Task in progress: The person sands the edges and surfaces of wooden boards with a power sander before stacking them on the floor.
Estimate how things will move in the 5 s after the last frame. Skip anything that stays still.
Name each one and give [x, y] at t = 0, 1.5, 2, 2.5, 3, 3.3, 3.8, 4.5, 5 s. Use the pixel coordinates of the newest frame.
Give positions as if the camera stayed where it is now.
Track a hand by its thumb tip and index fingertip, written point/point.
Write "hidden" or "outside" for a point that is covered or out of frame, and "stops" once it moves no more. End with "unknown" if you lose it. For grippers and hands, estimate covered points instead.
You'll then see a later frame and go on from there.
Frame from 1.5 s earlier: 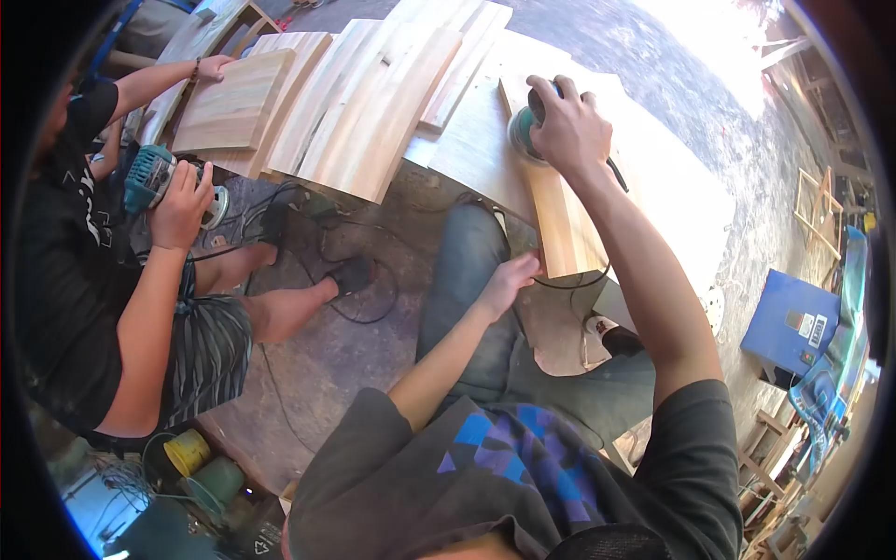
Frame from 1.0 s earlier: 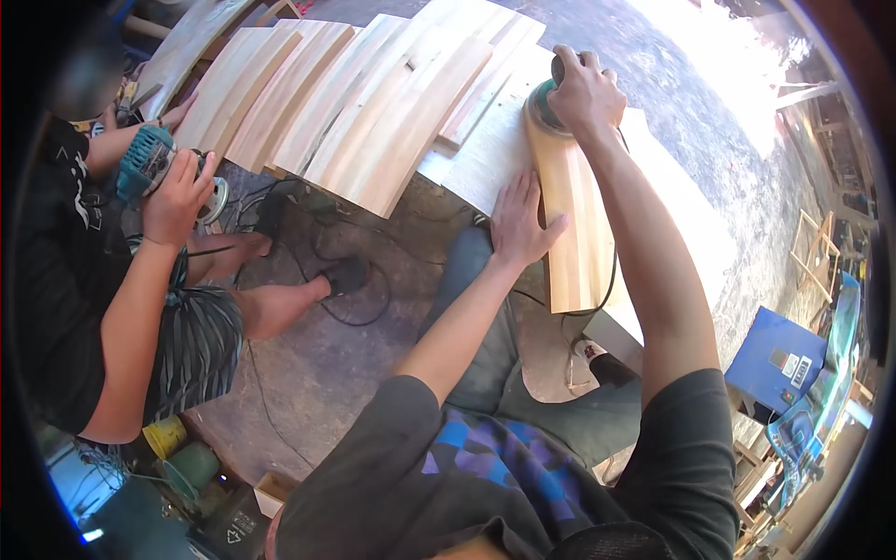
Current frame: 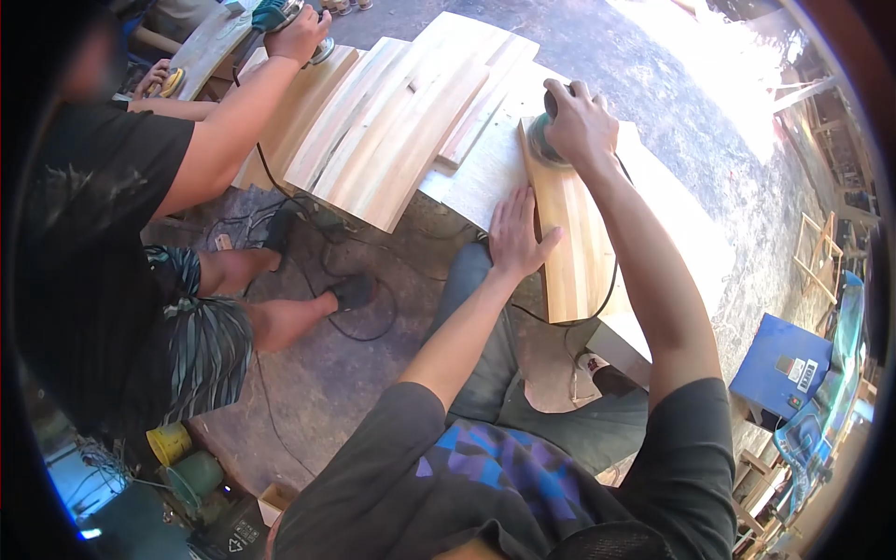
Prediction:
green and black orbital sander: [552, 134] [541, 152] [552, 142] [550, 119] [556, 145] [554, 138] [548, 103] [590, 309] [569, 212]
left hand: [561, 230]/[528, 186] [563, 233]/[532, 191] [565, 235]/[530, 192] [564, 234]/[531, 193] [566, 235]/[529, 191] [566, 234]/[531, 192] [562, 232]/[537, 192] [596, 315]/[593, 285] [588, 233]/[583, 208]
right hand: [561, 116]/[549, 87] [553, 146]/[546, 105] [564, 132]/[558, 95] [563, 94]/[555, 68] [567, 126]/[554, 93] [564, 119]/[553, 86] [552, 86]/[550, 53] [588, 329]/[589, 289] [587, 403]/[599, 387]

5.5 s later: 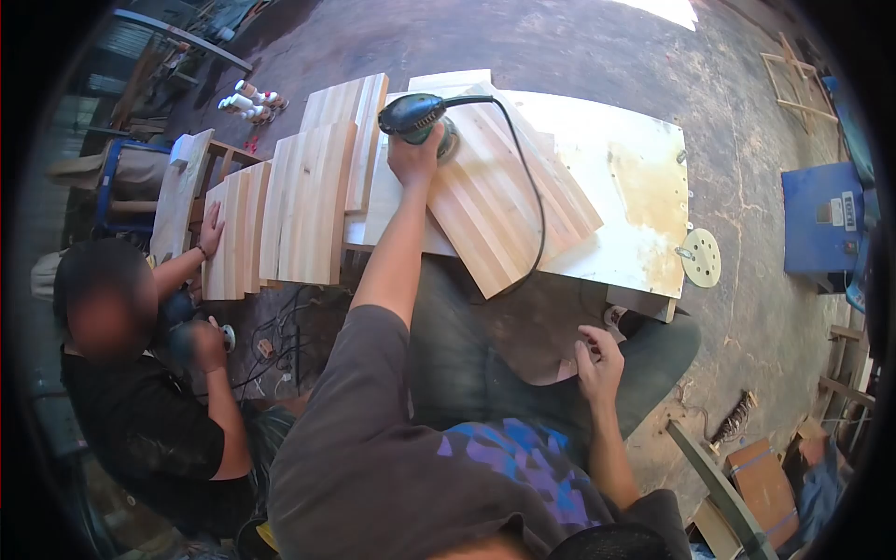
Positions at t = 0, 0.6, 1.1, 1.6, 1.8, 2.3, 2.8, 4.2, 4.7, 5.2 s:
green and black orbital sander: [417, 123] [512, 266] [626, 327] [611, 331] [598, 332] [588, 349] [594, 362] [592, 202] [586, 213] [452, 201]
laminated wooden board: [504, 193] [492, 183] [469, 181] [468, 175] [473, 185] [476, 172] [469, 180] [470, 171] [470, 166] [464, 185]
left hand: [444, 125]/[412, 120] [490, 274]/[458, 254] [429, 259]/[433, 248] [440, 279]/[421, 240] [448, 287]/[426, 263] [440, 293]/[441, 250] [474, 305]/[392, 263] [456, 281]/[426, 247] stops
right hand: [580, 345]/[583, 330] [523, 260]/[483, 226] [637, 335]/[653, 292] [627, 341]/[646, 291] [614, 340]/[632, 295] [604, 359]/[624, 324] [608, 375]/[634, 341] [609, 184]/[601, 141] [600, 196]/[589, 157] [474, 185]/[384, 101]

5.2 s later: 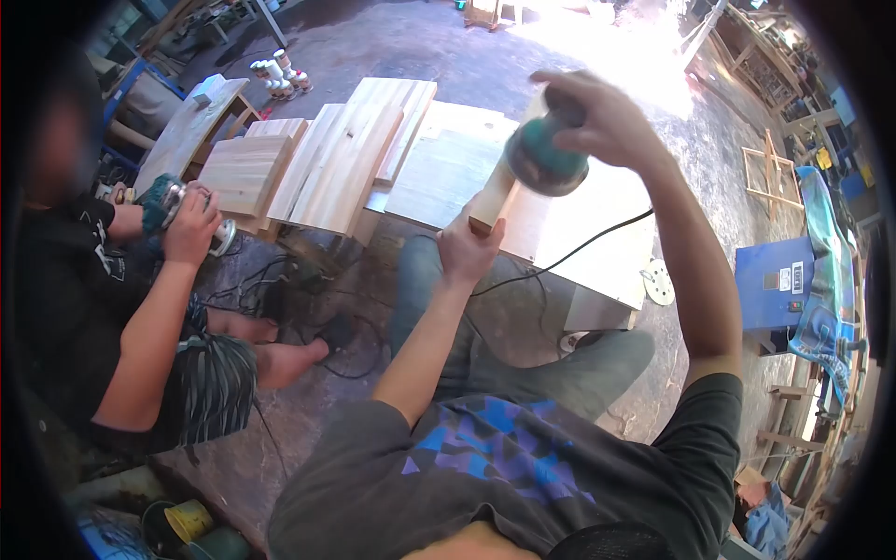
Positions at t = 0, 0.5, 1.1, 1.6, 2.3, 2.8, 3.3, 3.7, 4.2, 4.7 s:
green and black orbital sander: [550, 144] [532, 122] [531, 162] [501, 191] [533, 118] [571, 74] [574, 74] [571, 103] [511, 189] [554, 88]
laminated wooden board: [507, 171] [506, 168] [504, 174] [537, 115] [515, 166] [516, 149] [518, 147] [521, 155] [535, 129] [524, 144]
right hand: [566, 139]/[536, 78] [541, 104]/[513, 61] [539, 137]/[499, 103] [514, 178]/[469, 142] [547, 102]/[512, 66] [576, 53]/[560, 20] [577, 55]/[563, 22] [575, 85]/[551, 46] [519, 194]/[487, 144] [559, 69]/[538, 33]

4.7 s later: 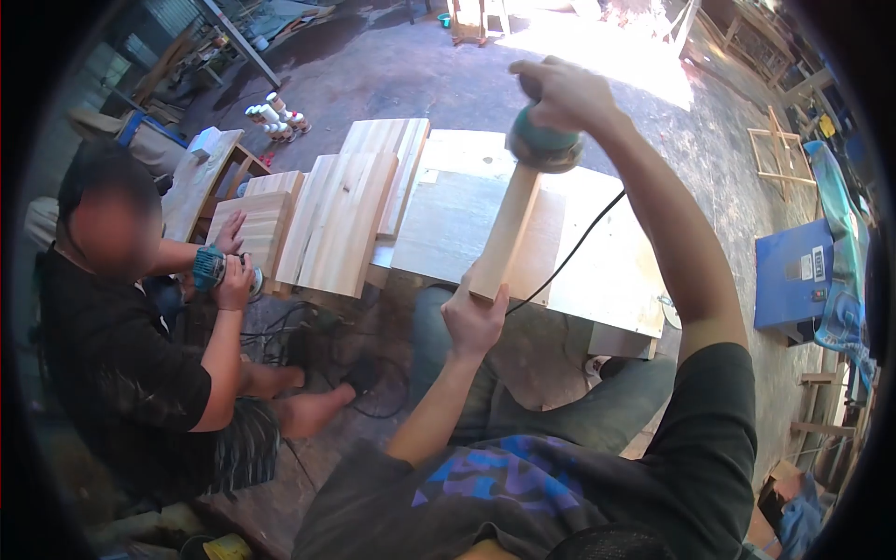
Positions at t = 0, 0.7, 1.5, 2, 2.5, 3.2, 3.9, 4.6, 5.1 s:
green and black orbital sander: [543, 133] [684, 139] [529, 244] [475, 268] [529, 132] [531, 150] [498, 225] [666, 143] [633, 127]
laminated wooden board: [517, 203] [518, 236] [509, 256] [542, 156] [509, 212] [502, 220] [484, 253] [470, 196] [492, 232]
left hand: [505, 285]/[483, 259] [453, 281]/[464, 265] [469, 290]/[490, 282] [470, 290]/[486, 284] [462, 287]/[483, 278] [453, 286]/[479, 278] [485, 298]/[465, 286] [460, 187]/[425, 171] [482, 186]/[462, 155]
right hand: [545, 110]/[516, 68] [698, 118]/[702, 78] [550, 235]/[512, 182] [492, 255]/[437, 221] [533, 115]/[501, 75] [535, 130]/[500, 92] [498, 211]/[451, 171] [676, 124]/[675, 82] [667, 96]/[611, 21]

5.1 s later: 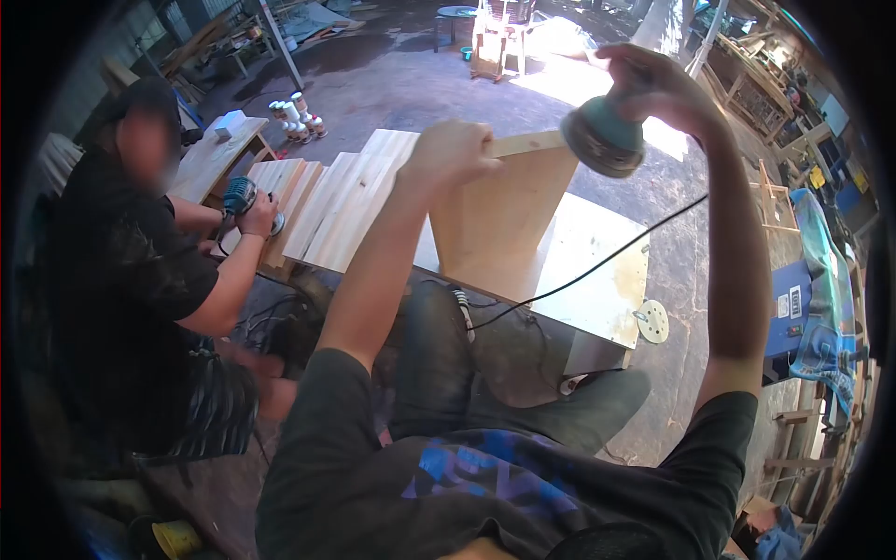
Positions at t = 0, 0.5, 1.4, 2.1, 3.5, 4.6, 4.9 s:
green and black orbital sander: [608, 129] [516, 112] [408, 116] [488, 111] [520, 105] [439, 128] [495, 117]
left hand: [496, 169]/[482, 146] [467, 173]/[443, 165] [469, 171]/[437, 155] [469, 171]/[439, 169] stops
right hand: [631, 106]/[599, 59] [525, 97]/[486, 49] [427, 114]/[365, 83] [495, 92]/[457, 49] [526, 88]/[490, 43] [441, 109]/[395, 69] [499, 102]/[460, 56]

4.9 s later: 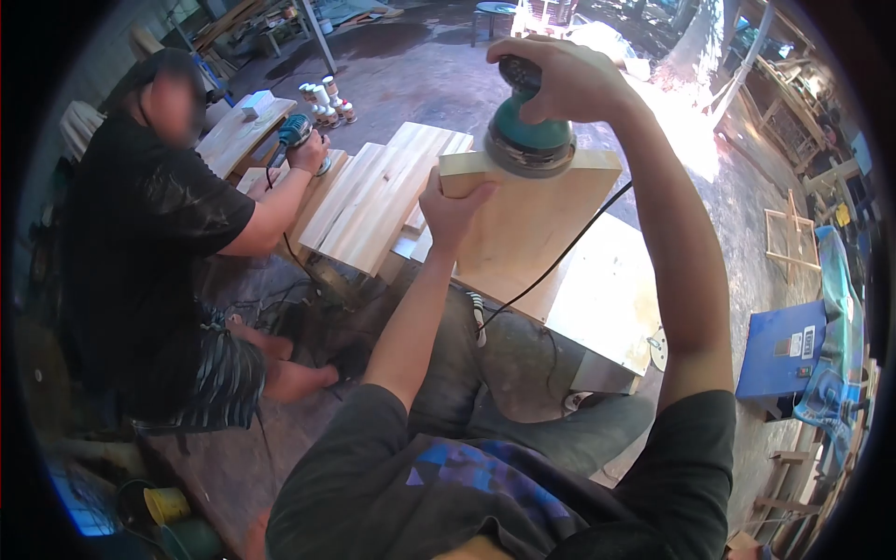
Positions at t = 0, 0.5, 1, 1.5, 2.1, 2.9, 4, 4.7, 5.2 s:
green and black orbital sander: [529, 129] [595, 124] [442, 129] [445, 123] [491, 133] [458, 137] [552, 130] [594, 134] [641, 141]
right hand: [536, 113]/[496, 57] [604, 107]/[576, 51] [447, 111]/[400, 63] [447, 103]/[402, 56] [490, 113]/[447, 64] [461, 114]/[416, 66] [557, 111]/[521, 62] [603, 116]/[569, 67] [651, 120]/[629, 70]

